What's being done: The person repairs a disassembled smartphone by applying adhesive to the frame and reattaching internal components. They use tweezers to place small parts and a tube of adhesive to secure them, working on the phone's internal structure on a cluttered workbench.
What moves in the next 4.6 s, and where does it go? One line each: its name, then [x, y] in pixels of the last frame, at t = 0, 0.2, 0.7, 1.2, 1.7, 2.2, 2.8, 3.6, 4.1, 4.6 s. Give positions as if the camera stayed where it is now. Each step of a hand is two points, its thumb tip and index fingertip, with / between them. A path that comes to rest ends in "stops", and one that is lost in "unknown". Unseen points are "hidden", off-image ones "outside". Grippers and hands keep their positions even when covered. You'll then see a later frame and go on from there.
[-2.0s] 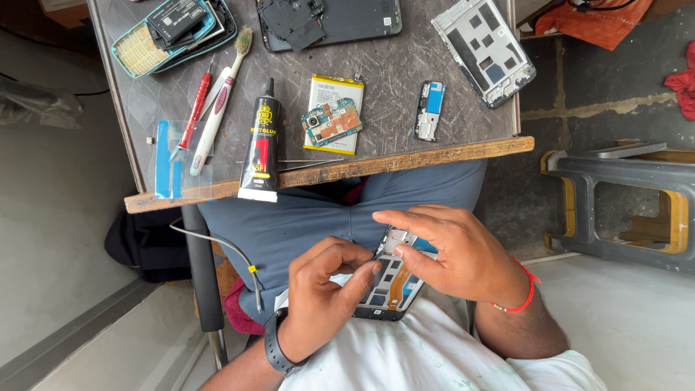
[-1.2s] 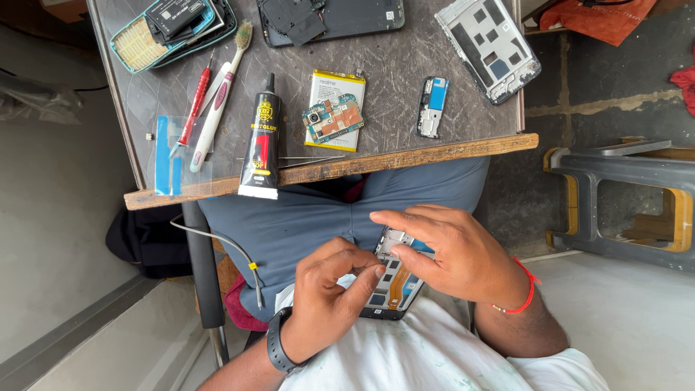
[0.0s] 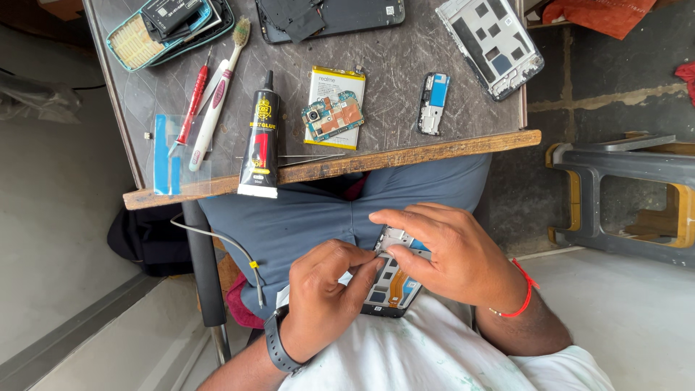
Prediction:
phone display frame with orange flex cable: [394, 273] [394, 273] [394, 273] [394, 273] [394, 273] [393, 274] [395, 282] [392, 272] [384, 241] [379, 249]
left hand: [379, 260]/[370, 259] [378, 263]/[367, 261] [377, 265]/[374, 261] [379, 265]/[368, 266] [380, 266]/[370, 265] [380, 269]/[370, 260] [377, 273]/[370, 257] [375, 274]/[372, 256] [361, 250]/[357, 235] [357, 250]/[360, 245]
right hand: [393, 251]/[377, 214] [392, 251]/[376, 214] [393, 254]/[377, 217] [393, 256]/[378, 217] [392, 252]/[380, 223] [393, 249]/[385, 228] [395, 254]/[384, 224] [396, 252]/[382, 193] [387, 233]/[385, 213] [380, 237]/[401, 199]

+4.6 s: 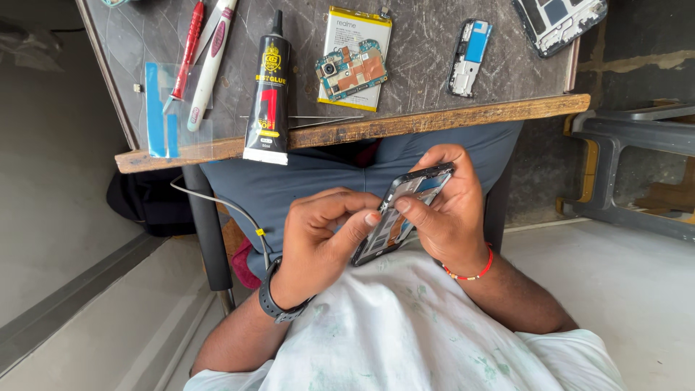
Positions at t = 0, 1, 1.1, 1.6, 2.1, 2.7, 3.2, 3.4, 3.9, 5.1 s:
phone display frame with orange flex cable: [400, 214] [398, 219] [399, 218] [406, 211] [410, 207] [409, 206] [409, 210] [404, 215] [405, 214] [396, 228]
left hand: [377, 215]/[380, 209] [400, 227]/[394, 215] [399, 225]/[393, 222] [399, 225]/[396, 195] [402, 234]/[402, 212] [405, 234]/[402, 209] [402, 236]/[399, 220] [392, 224]/[391, 209] [390, 227]/[386, 223] [387, 228]/[392, 221]
right hand: [401, 201]/[426, 161] [411, 212]/[424, 157] [414, 215]/[424, 159] [415, 212]/[429, 164] [423, 208]/[428, 160] [418, 209]/[424, 163] [414, 214]/[422, 171] [412, 217]/[422, 170] [405, 222]/[420, 178] [397, 224]/[419, 176]

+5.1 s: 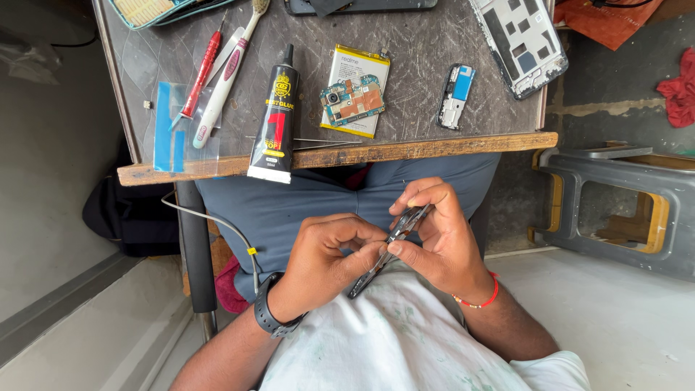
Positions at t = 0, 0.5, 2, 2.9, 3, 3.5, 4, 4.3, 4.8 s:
phone display frame with orange flex cable: [390, 250] [389, 249] [387, 247] [385, 250] [384, 248] [382, 239] [383, 230] [389, 232] [392, 232]
left hand: [381, 250]/[386, 243] [379, 253]/[387, 242] [370, 257]/[368, 255] [371, 246]/[369, 244] [368, 243]/[369, 243] [361, 225]/[364, 216] [364, 220]/[359, 190] [367, 214]/[372, 182] [375, 215]/[382, 187]
right hand: [390, 246]/[411, 202] [392, 243]/[411, 200] [387, 244]/[409, 200] [386, 242]/[404, 204] [386, 238]/[402, 199] [395, 226]/[403, 191] [390, 231]/[400, 184] [389, 238]/[397, 185] [390, 241]/[397, 187]

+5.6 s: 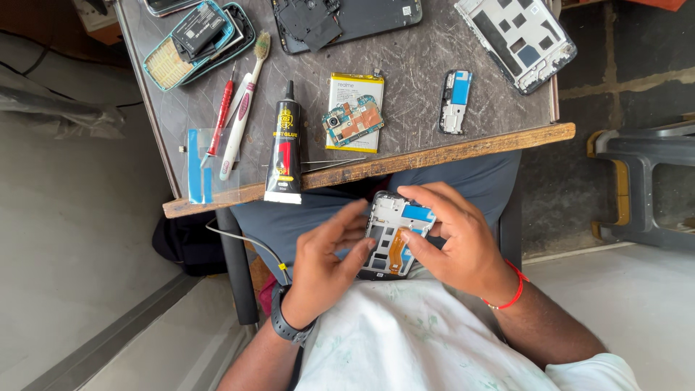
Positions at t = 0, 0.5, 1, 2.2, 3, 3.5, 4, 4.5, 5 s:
phone display frame with orange flex cable: [393, 236] [400, 242] [392, 241] [379, 211] [386, 217] [371, 205] [381, 217] [389, 233] [398, 241]
left hand: [370, 241]/[364, 202] [383, 249]/[384, 219] [378, 250]/[379, 220] [351, 223]/[338, 184] [356, 223]/[347, 185] [343, 217]/[329, 183] [355, 223]/[345, 190] [364, 237]/[358, 201] [368, 245]/[369, 218]
right hand: [405, 232]/[401, 190] [397, 227]/[391, 181] [391, 227]/[385, 182] [496, 233]/[543, 192] [429, 220]/[429, 179] [415, 234]/[412, 210] [416, 225]/[420, 184] [423, 207]/[417, 184] [433, 210]/[418, 196]

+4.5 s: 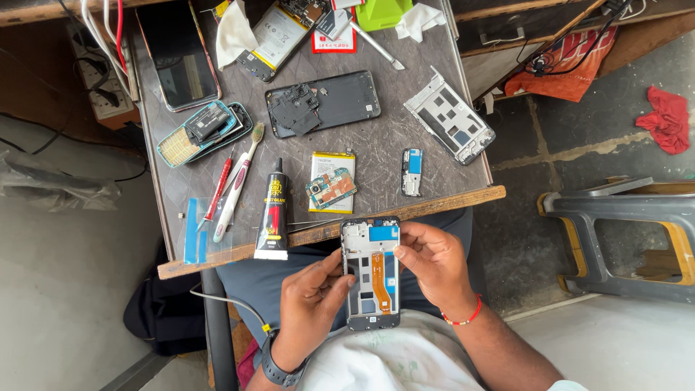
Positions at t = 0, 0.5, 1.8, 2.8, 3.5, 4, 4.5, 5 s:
phone display frame with orange flex cable: [371, 274] [380, 280] [387, 287] [388, 280] [377, 272] [375, 276] [376, 271] [375, 270]
black glue tube: [274, 213] [274, 213] [273, 186] [285, 203] stops
metal tweezers: [309, 225] [309, 225] [316, 221] [287, 233] [361, 287] [343, 308] [373, 272] [369, 269]
left hand: [350, 278]/[344, 247] [354, 286]/[354, 263] [291, 232]/[290, 230] [290, 225]/[290, 215] [365, 292]/[367, 266] [353, 310]/[334, 311] [354, 284]/[361, 269] [354, 279]/[361, 270]
right hand: [398, 249]/[392, 231] [406, 252]/[393, 241] [400, 259]/[387, 256] [414, 250]/[399, 247] [406, 252]/[396, 247] [407, 253]/[395, 247] [409, 254]/[398, 247] [406, 259]/[394, 252]

